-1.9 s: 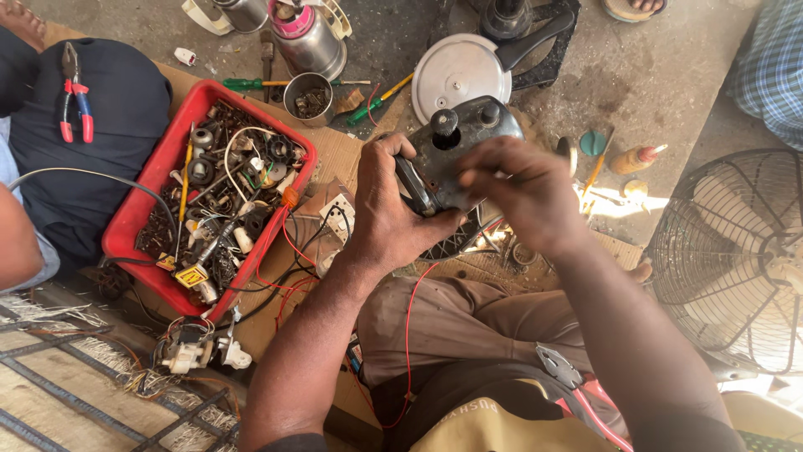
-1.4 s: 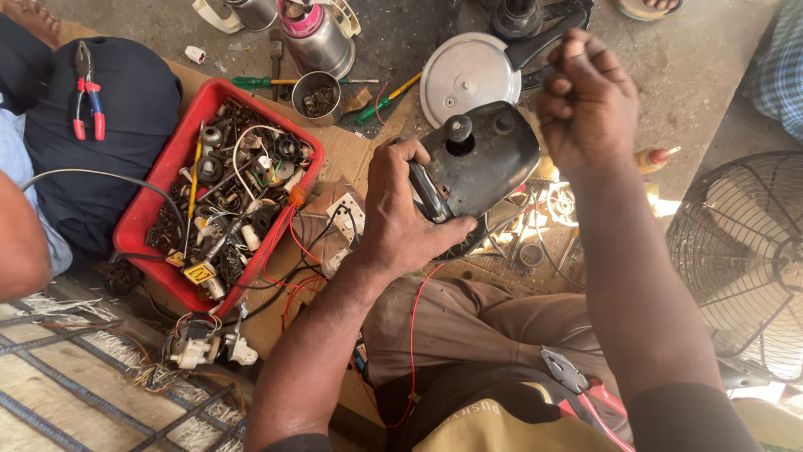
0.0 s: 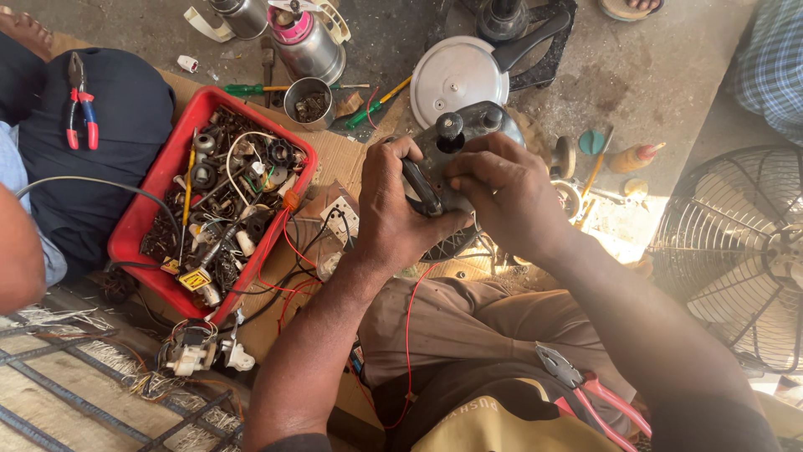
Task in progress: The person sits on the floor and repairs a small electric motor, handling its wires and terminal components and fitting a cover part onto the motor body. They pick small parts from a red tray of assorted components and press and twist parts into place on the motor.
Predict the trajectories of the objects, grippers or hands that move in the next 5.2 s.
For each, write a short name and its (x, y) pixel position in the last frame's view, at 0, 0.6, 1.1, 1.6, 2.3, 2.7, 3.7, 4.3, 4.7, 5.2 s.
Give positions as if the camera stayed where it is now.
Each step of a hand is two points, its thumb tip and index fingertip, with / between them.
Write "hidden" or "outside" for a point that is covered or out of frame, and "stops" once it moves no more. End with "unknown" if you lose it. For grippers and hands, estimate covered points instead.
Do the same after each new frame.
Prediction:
left hand: (466, 217)/(417, 153) (462, 207)/(422, 150) (467, 215)/(418, 153) (463, 216)/(416, 158) (451, 207)/(415, 156) (450, 206)/(414, 152) (459, 215)/(417, 152) (466, 218)/(423, 153) (469, 216)/(421, 157) (476, 218)/(432, 157)
right hand: (459, 183)/(449, 168) (450, 190)/(439, 176) (539, 130)/(545, 115) (551, 140)/(554, 117) (451, 201)/(435, 182) (453, 194)/(433, 179) (576, 13)/(588, 8) (534, 92)/(530, 84) (489, 98)/(485, 90) (515, 105)/(509, 91)

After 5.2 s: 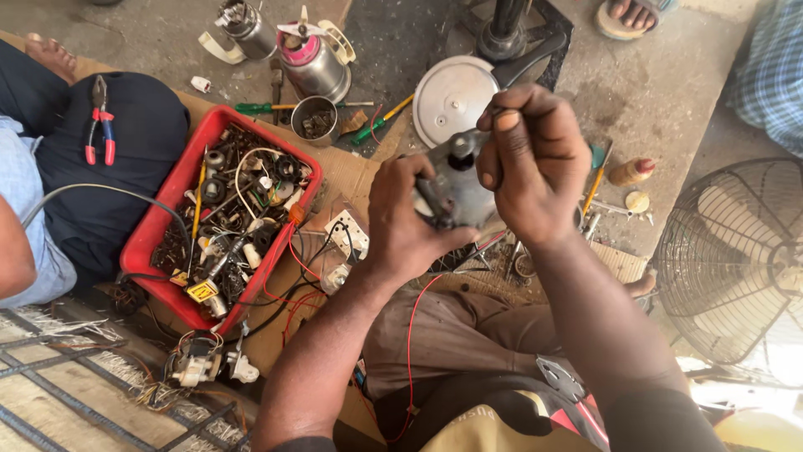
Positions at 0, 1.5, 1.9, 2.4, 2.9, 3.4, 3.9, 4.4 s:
black motor housing with knob and handle: (463, 183) (451, 173) (433, 165) (442, 159) (467, 156) stops
left hand: (475, 231)/(431, 171) (466, 229)/(408, 168) (448, 223)/(383, 169) (454, 213)/(398, 151) (461, 205)/(420, 145) (464, 204)/(426, 147) stops
right hand: (509, 121)/(503, 108) (476, 165)/(466, 161) (442, 195)/(433, 184) (440, 189)/(426, 177) (454, 184)/(441, 176) (456, 185)/(445, 174) (458, 184)/(449, 175) (459, 188)/(448, 180)

